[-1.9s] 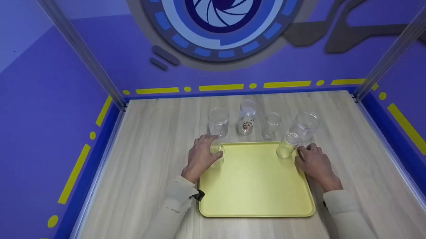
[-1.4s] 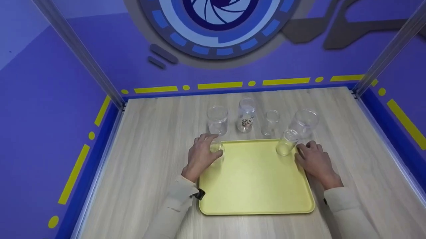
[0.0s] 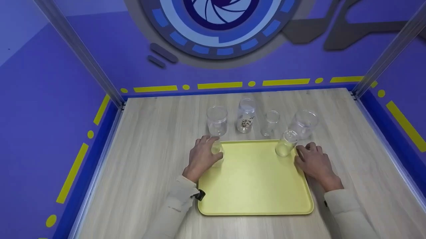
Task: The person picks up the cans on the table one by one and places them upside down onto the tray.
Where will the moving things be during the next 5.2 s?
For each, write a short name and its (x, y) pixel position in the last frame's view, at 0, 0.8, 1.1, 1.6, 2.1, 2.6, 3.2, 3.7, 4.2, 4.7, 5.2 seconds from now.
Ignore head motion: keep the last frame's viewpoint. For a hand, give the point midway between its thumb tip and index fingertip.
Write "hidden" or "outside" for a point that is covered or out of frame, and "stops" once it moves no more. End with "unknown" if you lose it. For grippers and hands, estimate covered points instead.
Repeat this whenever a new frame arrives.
left hand: (222, 148) (223, 150) (223, 150) (225, 152) (226, 152) (227, 154) (228, 154) (228, 152) (229, 143) (230, 138) (228, 129)

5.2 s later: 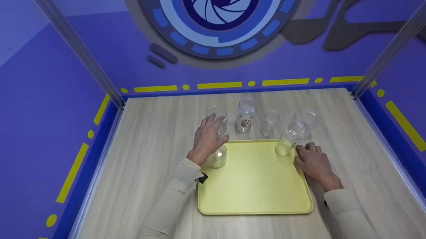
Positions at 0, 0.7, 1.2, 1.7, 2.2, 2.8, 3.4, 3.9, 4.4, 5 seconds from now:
left hand: (228, 129) (229, 121) (227, 115) (226, 113) (226, 113) (227, 114) (227, 114) (226, 113) stops

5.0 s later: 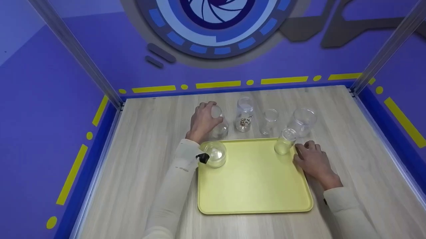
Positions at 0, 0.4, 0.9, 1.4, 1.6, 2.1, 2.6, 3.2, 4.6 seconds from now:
tall wide clear jar: (216, 121) (215, 122) (214, 122) (213, 121) (213, 122) (212, 122) (213, 124) (217, 127) (222, 139)
left hand: (222, 113) (217, 113) (214, 115) (211, 114) (209, 115) (207, 116) (204, 118) (204, 122) (208, 134)

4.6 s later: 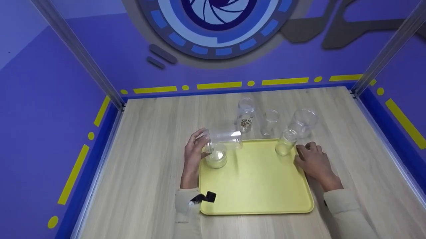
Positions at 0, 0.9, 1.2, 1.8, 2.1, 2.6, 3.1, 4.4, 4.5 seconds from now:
tall wide clear jar: (223, 139) (226, 140) (227, 140) (229, 139) (230, 139) stops
right hand: (299, 153) (299, 152) (300, 151) (303, 147) (305, 143) (307, 138) (305, 138) (293, 136) (291, 136)

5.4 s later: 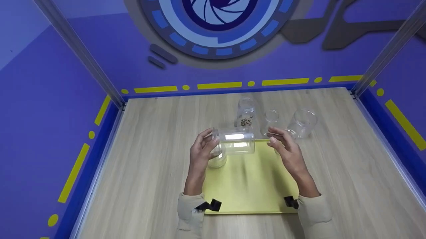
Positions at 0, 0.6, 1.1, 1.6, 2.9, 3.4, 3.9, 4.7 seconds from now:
right hand: (272, 137) (267, 136) (263, 135) (260, 136) (257, 136) (257, 136) (257, 136) (261, 136)

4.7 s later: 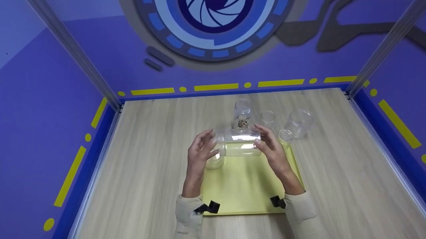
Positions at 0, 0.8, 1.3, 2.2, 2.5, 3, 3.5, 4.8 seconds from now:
tall wide clear jar: (240, 143) (245, 143) (249, 144) (252, 144) (254, 145) (257, 145) (258, 146) (263, 148)
left hand: (215, 138) (205, 138) (201, 138) (198, 143) (199, 144) (199, 147) (199, 148) (198, 152)
right hand: (258, 136) (263, 136) (266, 137) (269, 137) (271, 137) (273, 137) (273, 139) (274, 141)

